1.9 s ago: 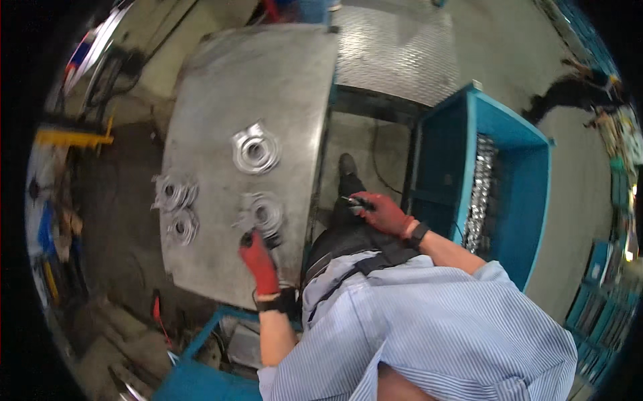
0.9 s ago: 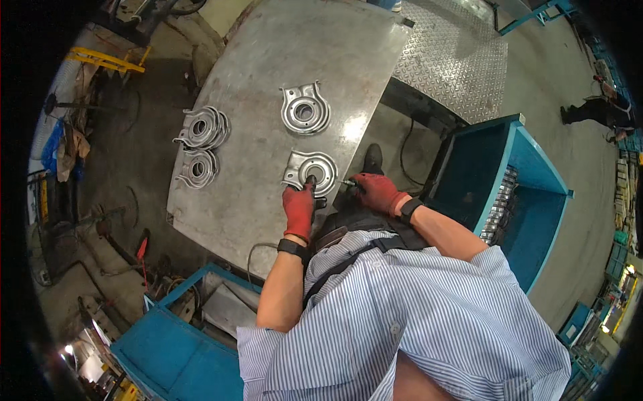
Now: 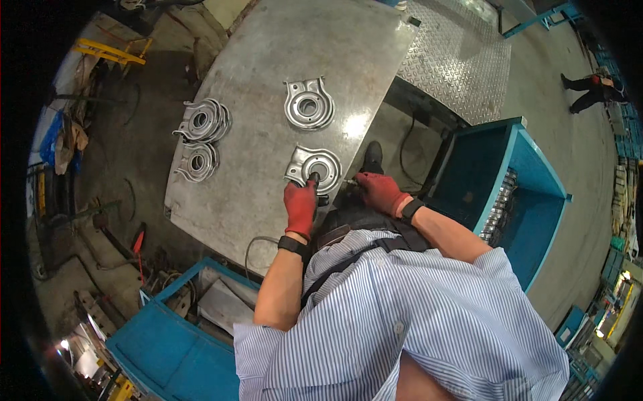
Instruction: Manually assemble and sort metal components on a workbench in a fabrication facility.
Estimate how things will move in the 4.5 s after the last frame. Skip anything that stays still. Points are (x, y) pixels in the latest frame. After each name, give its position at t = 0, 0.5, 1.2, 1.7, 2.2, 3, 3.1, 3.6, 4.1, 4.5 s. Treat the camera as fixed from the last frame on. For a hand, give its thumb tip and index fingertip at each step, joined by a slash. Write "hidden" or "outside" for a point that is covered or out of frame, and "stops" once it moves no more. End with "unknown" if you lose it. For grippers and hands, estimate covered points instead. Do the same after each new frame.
small black deburring tool: (355, 182) (354, 183) (361, 182) (380, 178) (388, 181) (386, 183) (381, 184) (359, 183) stops
stamped metal ring bracket: (315, 169) (316, 169) (296, 179) (193, 166) (194, 160) stops
stamped metal ring bracket: (308, 105) (308, 105) (308, 105) (308, 105) (308, 105) (298, 135) (301, 157) (322, 168) stops
left hand: (317, 178)/(307, 184) (317, 178)/(308, 182) (292, 184)/(292, 189) (183, 174)/(188, 186) (206, 159)/(193, 162) (298, 141)/(285, 142) (300, 161)/(294, 163) (323, 178)/(313, 188) stops
right hand: (368, 194)/(361, 180) (367, 194)/(361, 177) (367, 192)/(362, 175) (386, 189)/(382, 174) (390, 190)/(388, 173) (390, 196)/(388, 179) (384, 197)/(380, 180) (369, 195)/(367, 179) stops

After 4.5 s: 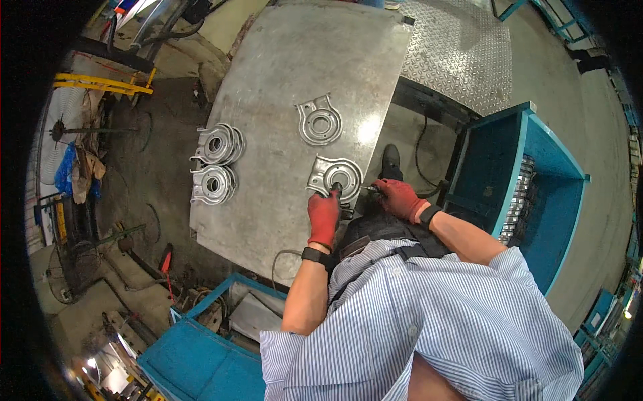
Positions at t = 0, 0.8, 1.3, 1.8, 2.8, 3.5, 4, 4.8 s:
small black deburring tool: (373, 188) (372, 190) (380, 185) (392, 182) (392, 184) (380, 186) (385, 188) (376, 187)
stamped metal ring bracket: (338, 177) (337, 178) (302, 197) (214, 185) (208, 185) stops
stamped metal ring bracket: (320, 122) (320, 122) (320, 122) (320, 122) (332, 155) (343, 173) stops
left hand: (341, 189)/(331, 201) (339, 187)/(329, 200) (295, 205)/(296, 209) (207, 198)/(211, 203) (332, 159)/(319, 164) (342, 180)/(335, 184) (341, 180)/(330, 190) (340, 182)/(329, 191)
right hand: (385, 203)/(379, 185) (384, 201)/(376, 184) (385, 194)/(379, 179) (396, 192)/(391, 178) (396, 195)/(395, 179) (386, 198)/(383, 182) (389, 199)/(386, 183) (385, 197)/(380, 180)

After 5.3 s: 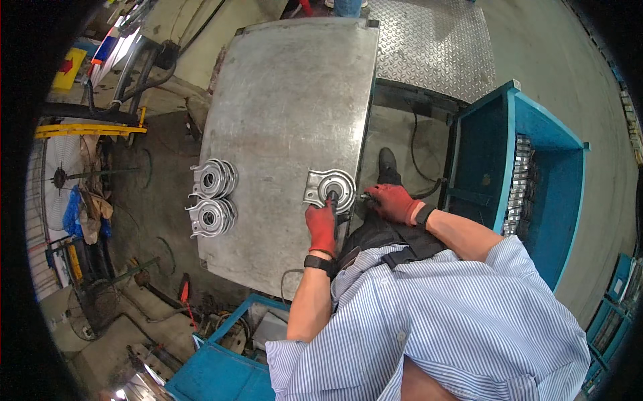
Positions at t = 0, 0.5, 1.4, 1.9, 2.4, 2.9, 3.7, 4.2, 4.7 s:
small black deburring tool: (367, 196) (373, 184) (381, 190) (402, 184) (405, 137) (434, 103) (440, 109) (435, 114) (429, 155)
stamped metal ring bracket: (332, 189) (330, 188) (291, 226) (225, 252) hidden hidden hidden (222, 247) (222, 247)
stamped metal ring bracket: hidden hidden hidden hidden outside outside outside (293, 75) (310, 157)
stamped metal ring bracket: hidden hidden hidden hidden hidden hidden hidden (302, 83) (318, 161)
left hand: (334, 195)/(328, 203) (332, 196)/(333, 203) (293, 230)/(293, 236) (232, 261)/(233, 264) (199, 146)/(187, 149) outside outside (288, 100)/(292, 94) (326, 179)/(314, 181)
right hand: (379, 206)/(373, 191) (380, 196)/(375, 180) (386, 199)/(380, 183) (405, 192)/(400, 178) (410, 145)/(406, 134) (435, 108)/(435, 101) (444, 112)/(443, 106) (438, 117)/(433, 109) (429, 161)/(426, 151)

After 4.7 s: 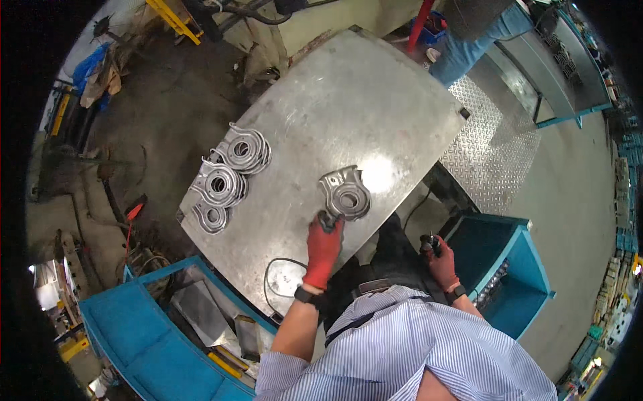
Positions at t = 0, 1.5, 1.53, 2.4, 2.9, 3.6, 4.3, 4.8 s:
small black deburring tool: (432, 244) (363, 253) (362, 253) (360, 250) (360, 250) (386, 248) (396, 256) (390, 253)
stamped metal ring bracket: (347, 195) (331, 237) (330, 236) (330, 235) (329, 233) (268, 248) (208, 213) (207, 216)
left hand: (343, 217)/(330, 210) (331, 239)/(326, 238) (329, 239)/(324, 240) (329, 237)/(322, 241) (331, 237)/(322, 239) (259, 253)/(256, 254) (202, 219)/(194, 211) (203, 225)/(196, 221)
right hand: (429, 248)/(431, 238) (368, 264)/(369, 250) (368, 264)/(369, 250) (368, 262)/(366, 245) (369, 261)/(366, 246) (388, 255)/(388, 240) (394, 261)/(397, 250) (391, 262)/(393, 249)

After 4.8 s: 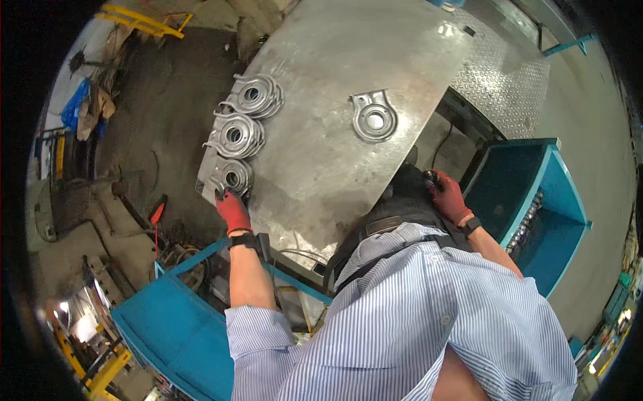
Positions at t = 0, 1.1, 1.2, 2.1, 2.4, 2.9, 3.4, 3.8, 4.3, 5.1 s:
small black deburring tool: (432, 178) (418, 178) (409, 176) (405, 172) (404, 175) (417, 163) (408, 170) (410, 172) (426, 174) (432, 161)
stamped metal ring bracket: (374, 118) (377, 150) (374, 150) (377, 149) (377, 152) (375, 151) (380, 148) (376, 152) (245, 190) (234, 177)
left hand: (229, 186)/(221, 185) (369, 158)/(365, 162) (366, 159)/(360, 162) (372, 160)/(359, 163) (372, 159)/(360, 163) (369, 161)/(360, 164) (371, 157)/(371, 164) (371, 157)/(369, 162) (242, 196)/(241, 202) (206, 179)/(192, 180)
right hand: (435, 188)/(434, 173) (422, 192)/(423, 175) (416, 192)/(416, 175) (413, 185)/(411, 170) (413, 188)/(410, 174) (417, 174)/(420, 158) (414, 186)/(414, 167) (416, 182)/(416, 163) (430, 181)/(430, 166) (434, 172)/(438, 160)

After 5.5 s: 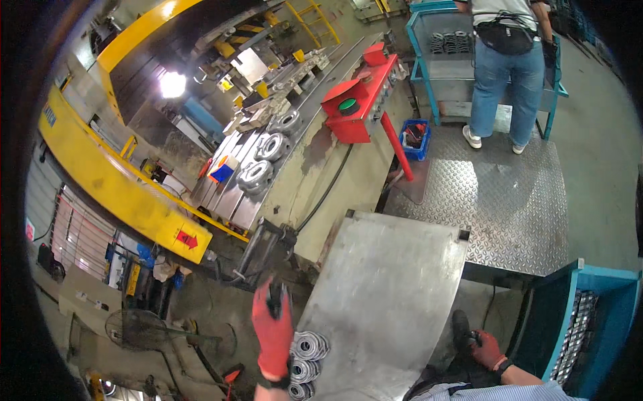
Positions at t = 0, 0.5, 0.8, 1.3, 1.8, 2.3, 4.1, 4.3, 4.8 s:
small black deburring tool: (473, 338) (515, 318) (519, 318) (508, 310) (489, 338) (467, 381) (421, 387) stops
stamped metal ring bracket: (272, 146) (273, 144) (269, 150) (321, 166) (379, 340) (388, 348) (395, 381) stops
stamped metal ring bracket: hidden hidden hidden (325, 168) (379, 344) (392, 352) stops
left hand: (289, 295)/(277, 279) (299, 142)/(276, 138) (306, 153)/(277, 137) (342, 178)/(316, 165) (378, 349)/(376, 342) (380, 354)/(376, 352) (394, 388)/(392, 390) stops
right hand: (475, 346)/(478, 333) (517, 321)/(520, 312) (517, 319)/(521, 310) (509, 314)/(509, 306) (490, 340)/(488, 331) (469, 387)/(469, 376) (431, 397)/(427, 385) (432, 397)/(427, 385) (430, 391)/(427, 382)

